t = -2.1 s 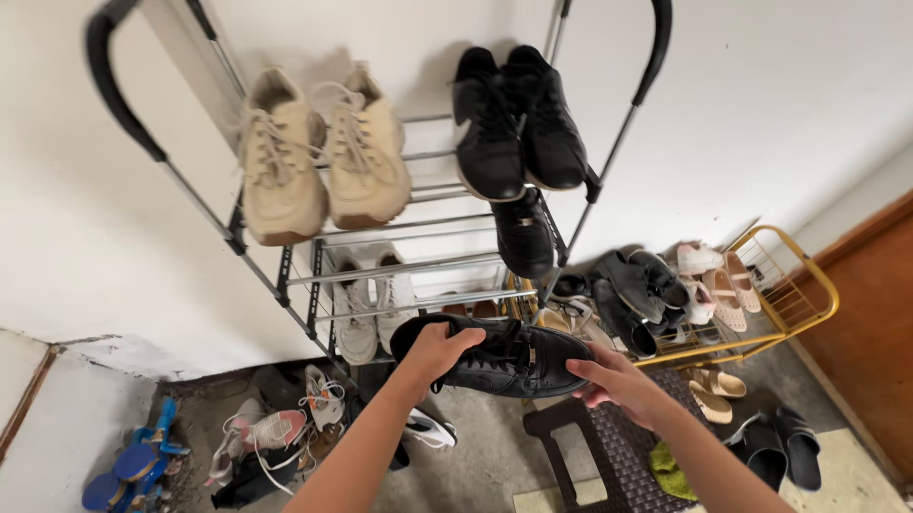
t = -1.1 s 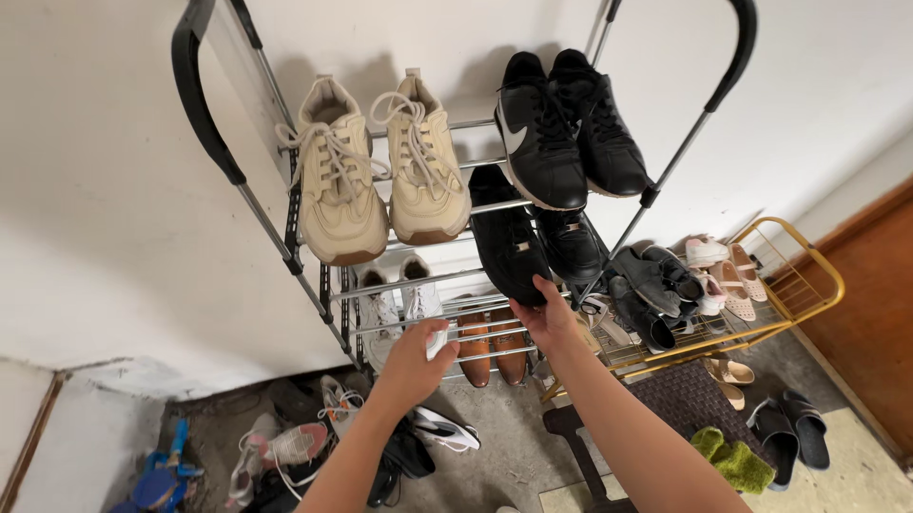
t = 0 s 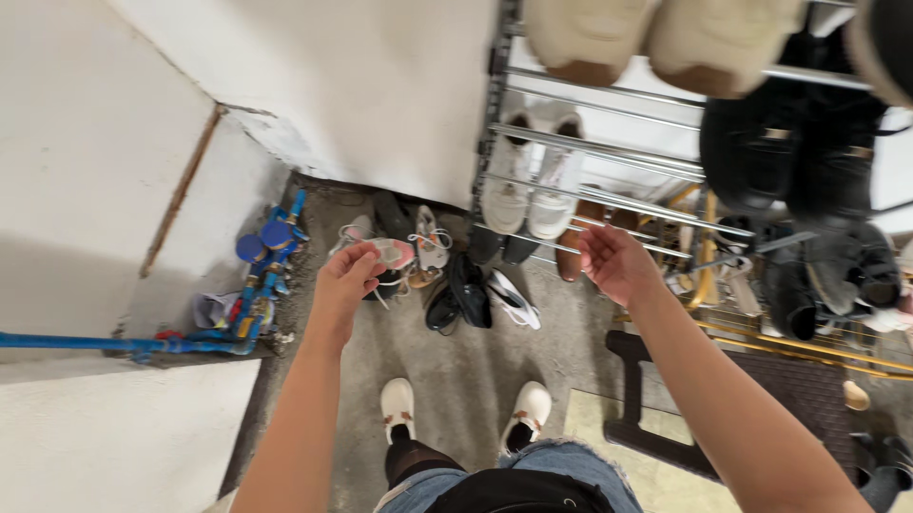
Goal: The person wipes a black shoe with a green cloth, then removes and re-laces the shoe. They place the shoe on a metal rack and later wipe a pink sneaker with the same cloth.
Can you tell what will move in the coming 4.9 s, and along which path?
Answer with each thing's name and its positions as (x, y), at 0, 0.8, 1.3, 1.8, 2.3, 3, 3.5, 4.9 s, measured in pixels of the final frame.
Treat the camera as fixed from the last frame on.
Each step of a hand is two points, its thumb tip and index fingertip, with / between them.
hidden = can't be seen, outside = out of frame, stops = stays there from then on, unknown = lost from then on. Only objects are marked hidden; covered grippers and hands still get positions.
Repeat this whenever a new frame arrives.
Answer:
grey and pink sneaker: (388, 254) (388, 254) (388, 254) (411, 264) (396, 256) (423, 267) (507, 306) (746, 394)
left hand: (371, 255)/(374, 249) (329, 305)/(334, 300) (363, 305)/(366, 303) (362, 287)/(360, 286) (370, 280)/(375, 284) (432, 284)/(414, 249) (501, 303)/(501, 261) (695, 383)/(678, 346)
right hand: (606, 228)/(593, 231) (480, 267)/(476, 270) (459, 290)/(464, 289) (446, 282)/(465, 258) (423, 272)/(433, 269) (465, 257)/(484, 228) (566, 295)/(571, 298) (720, 332)/(712, 318)

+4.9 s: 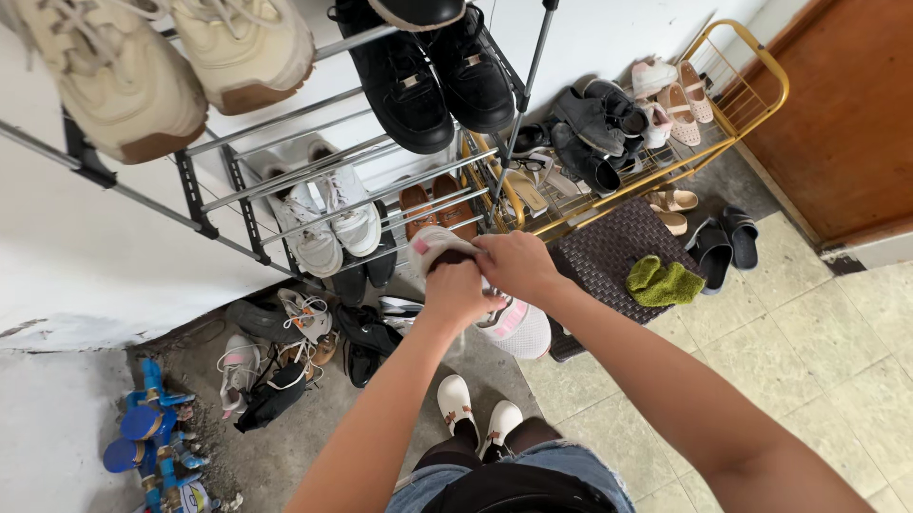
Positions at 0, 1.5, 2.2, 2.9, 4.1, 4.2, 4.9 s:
grey and pink sneaker: (495, 302) (578, 224) (543, 217) (382, 230) (418, 132) (458, 110) (350, 160)
green cloth: (663, 282) (652, 233) (523, 243) (491, 207) (417, 54) outside (365, 54)
left hand: (503, 304)/(477, 282) (505, 252)/(544, 259) (487, 254)/(504, 245) (343, 242)/(379, 219) (361, 144)/(412, 118) (396, 147)/(463, 119) (300, 169)/(356, 117)
right hand: (481, 255)/(475, 246) (657, 238)/(660, 222) (538, 287)/(518, 262) (525, 185)/(514, 178) (447, 83)/(422, 22) outside (385, 21)/outside

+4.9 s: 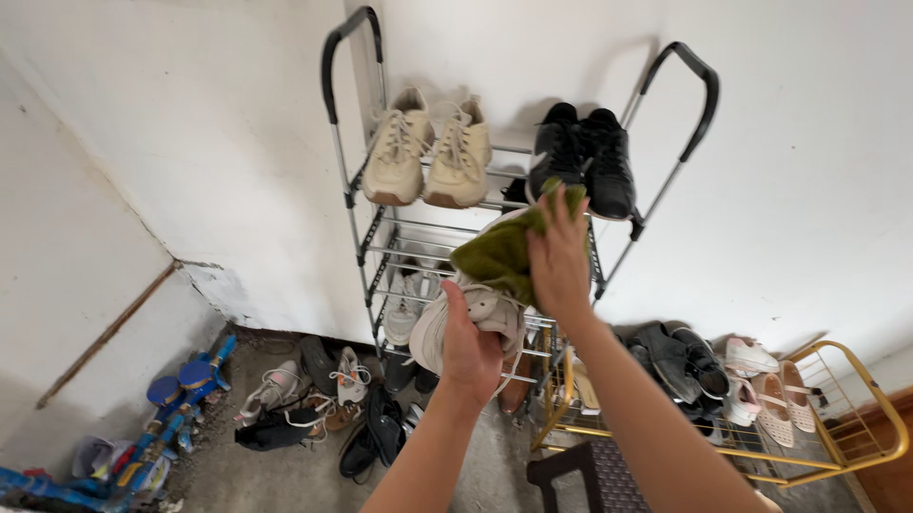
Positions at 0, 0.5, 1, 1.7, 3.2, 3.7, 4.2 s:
grey and pink sneaker: (478, 301) (396, 268) (405, 288) (415, 295) (436, 236) (448, 243) (479, 228)
green cloth: (514, 247) (508, 281) (451, 244) (460, 242) (467, 248) (501, 191) (545, 166)
left hand: (443, 287)/(489, 273) (335, 266)/(392, 252) (355, 283)/(410, 280) (371, 285)/(420, 285) (377, 256)/(427, 238) (376, 252)/(436, 238) (402, 229)/(473, 222)
right hand: (534, 234)/(542, 200) (546, 241)/(525, 248) (435, 260)/(445, 238) (453, 270)/(457, 276) (452, 294)/(456, 270) (492, 225)/(502, 195) (525, 199)/(535, 171)

